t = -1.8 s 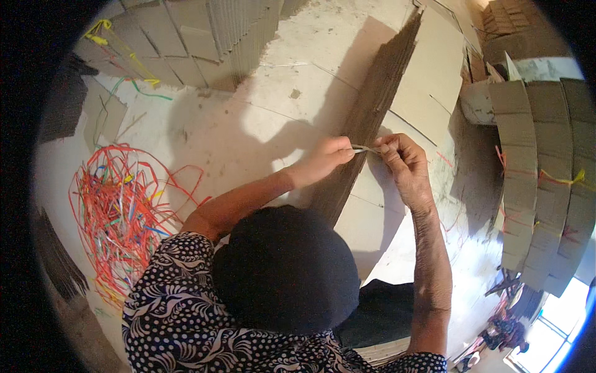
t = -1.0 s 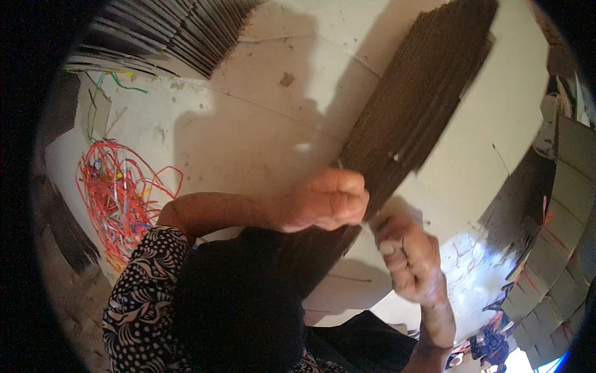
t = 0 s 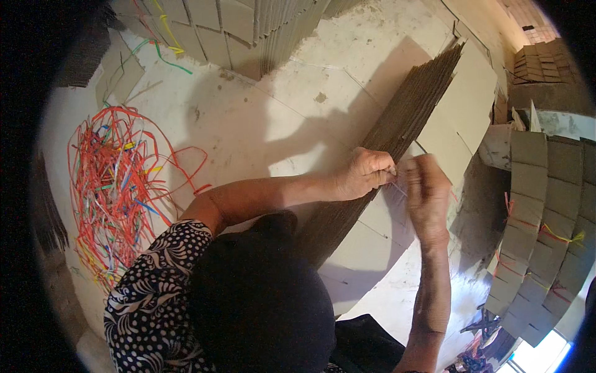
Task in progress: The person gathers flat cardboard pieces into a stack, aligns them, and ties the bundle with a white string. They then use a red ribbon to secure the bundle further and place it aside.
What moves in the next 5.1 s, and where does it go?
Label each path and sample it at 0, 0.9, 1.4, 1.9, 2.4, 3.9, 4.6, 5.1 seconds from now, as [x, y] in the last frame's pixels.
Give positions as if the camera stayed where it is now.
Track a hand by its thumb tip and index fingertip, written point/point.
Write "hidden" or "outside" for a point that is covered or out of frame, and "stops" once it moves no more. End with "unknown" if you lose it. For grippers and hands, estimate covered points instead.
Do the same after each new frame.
stack of flat cardboard pieces: [396, 173] [396, 173] [396, 173] [396, 173] [396, 173] [387, 147] [399, 158] [411, 170]
white string: [394, 182] [392, 170] [385, 176] [426, 213] [382, 172] [395, 184] stops
red ribbon: [455, 196] [455, 196] [455, 196] [455, 196] [455, 196] [432, 170] [457, 145] [492, 122]
left hand: [391, 177]/[388, 175] [391, 178]/[390, 179] [386, 180]/[385, 183] [376, 169]/[385, 169] [376, 167]/[378, 170] [435, 134]/[446, 110] [441, 139]/[450, 120] [451, 142]/[448, 136]
right hand: [406, 175]/[406, 170] [398, 189]/[398, 186] [391, 187]/[392, 181] [388, 185]/[391, 179] [390, 181]/[385, 171] [432, 172]/[435, 168] [453, 146]/[452, 143] [486, 126]/[482, 126]

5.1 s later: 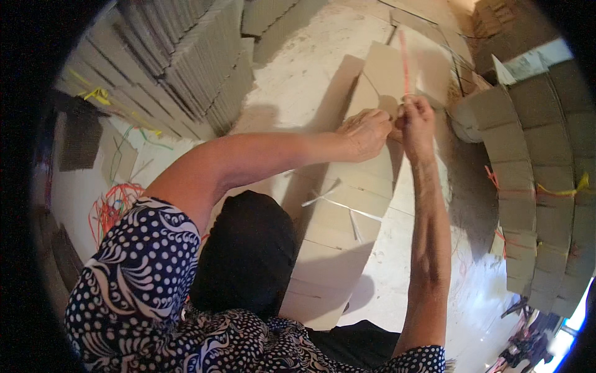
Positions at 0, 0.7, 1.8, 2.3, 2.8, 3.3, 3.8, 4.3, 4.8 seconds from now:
stack of flat cardboard pieces: [354, 177] [355, 165] stops
red ribbon: [408, 93] [344, 100] [344, 105] [335, 99] [333, 101] [337, 95] [339, 97] [342, 106] [340, 99]
left hand: [382, 135]/[379, 130] [297, 137]/[303, 131] [346, 108]/[344, 114] [341, 104]/[349, 106] [337, 101]/[344, 104] [344, 103]/[344, 100] [342, 103]/[339, 102] [335, 119]/[331, 127] [337, 87]/[332, 95]
right hand: [412, 101]/[408, 103] [354, 109]/[358, 111] [362, 116]/[362, 117] [348, 110]/[349, 109] [350, 107]/[355, 114] [356, 101]/[356, 108] [349, 102]/[352, 106] [366, 111]/[365, 111] [368, 105]/[368, 109]

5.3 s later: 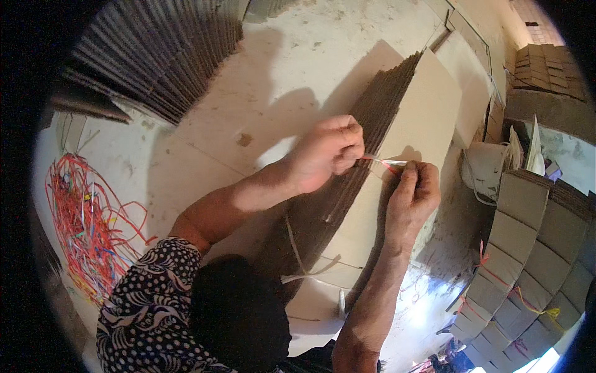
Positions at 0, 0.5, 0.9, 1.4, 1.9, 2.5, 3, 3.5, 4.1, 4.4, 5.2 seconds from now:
stack of flat cardboard pieces: [359, 210] [359, 210] [359, 210] [359, 210] [359, 210] [359, 210] [359, 210] [359, 210] [365, 256] outside outside
white string: [308, 276] [308, 276] [308, 276] [308, 276] [308, 276] [308, 276] [308, 276] [308, 276] [318, 310] outside outside
red ribbon: [382, 162] [386, 158] [386, 143] [389, 148] [389, 151] [380, 159] [385, 151] [376, 150] [434, 184] hidden hidden
left hand: [359, 132]/[351, 141] [374, 125]/[379, 129] [388, 155]/[397, 151] [383, 152]/[383, 154] [379, 146]/[381, 145] [373, 150]/[375, 151] [375, 146]/[372, 146] [362, 150]/[359, 152] [282, 215]/[325, 202] outside outside
right hand: [412, 163]/[407, 170] [406, 162]/[403, 165] [402, 149]/[403, 153] [387, 158]/[389, 156] [395, 155]/[400, 146] [381, 154]/[379, 156] [389, 157]/[385, 148] [393, 151]/[396, 153] [372, 334]/[415, 291] unknown

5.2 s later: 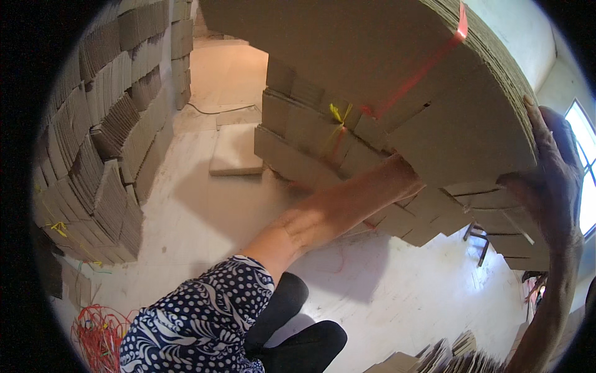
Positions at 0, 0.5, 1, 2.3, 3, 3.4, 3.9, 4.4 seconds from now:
stack of flat cardboard pieces: [447, 112] [427, 84] [416, 66] hidden hidden hidden hidden hidden
white string: [484, 209] [462, 149] [460, 130] hidden hidden hidden hidden hidden
red ribbon: [419, 75] [421, 67] [398, 57] hidden hidden hidden hidden hidden
left hand: [411, 109]/[434, 110] [431, 88]/[447, 90] [419, 105]/[433, 105] [307, 280]/[319, 275] [341, 311]/[350, 316] [323, 364]/[323, 372] outside outside
right hand: [513, 178]/[522, 103] [474, 110]/[481, 82] [456, 73]/[458, 58] outside outside outside outside [196, 335]/[194, 335]

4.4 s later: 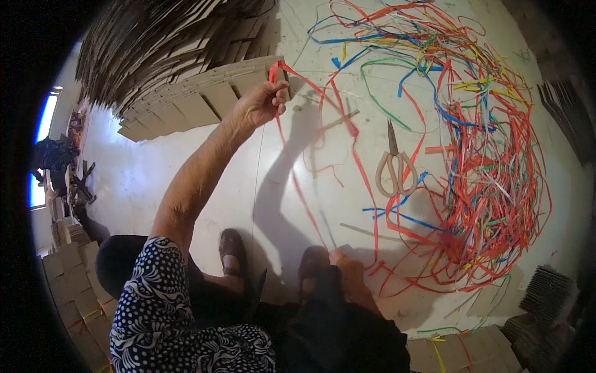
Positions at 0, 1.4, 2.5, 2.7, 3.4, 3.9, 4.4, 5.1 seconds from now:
long knotted red ribbon: [279, 117] [364, 142] [374, 148] [373, 154] [381, 188] [387, 181] [383, 186] [375, 188]
left hand: [281, 83]/[286, 85] [351, 158]/[361, 128] [346, 135]/[344, 138] [353, 144]/[350, 146] [355, 154]/[363, 161] [375, 171]/[380, 176] [378, 169]/[375, 175] [371, 181]/[374, 176]
right hand: [330, 262]/[334, 262] [367, 166]/[368, 160] [375, 182]/[371, 172] [383, 177]/[379, 164] [392, 176]/[386, 173] [387, 183]/[395, 177] [367, 201]/[374, 189] [362, 205]/[367, 193]

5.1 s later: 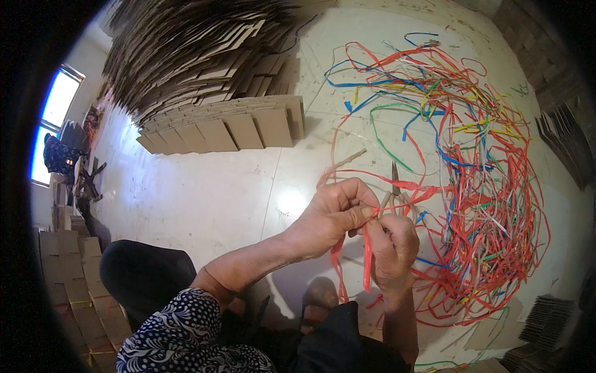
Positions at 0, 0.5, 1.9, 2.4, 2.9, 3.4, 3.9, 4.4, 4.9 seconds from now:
long knotted red ribbon: [375, 213] [361, 199] [366, 223] [365, 220] [366, 220] [368, 234] [363, 248] [352, 250] [349, 249]
left hand: [373, 212]/[375, 208] [359, 196]/[360, 198] [365, 223]/[362, 225] [349, 197]/[368, 219] [360, 234]/[362, 231] [361, 240]/[360, 239] [351, 251]/[346, 254] [347, 208]/[356, 213] [339, 256]/[330, 261]
right hand: [364, 234]/[369, 223] [359, 228]/[357, 210] [372, 228]/[371, 221] [374, 227]/[375, 223] [379, 231]/[379, 231] [366, 243]/[368, 241] [360, 255]/[353, 260] [357, 258]/[357, 271] [366, 255]/[365, 265]

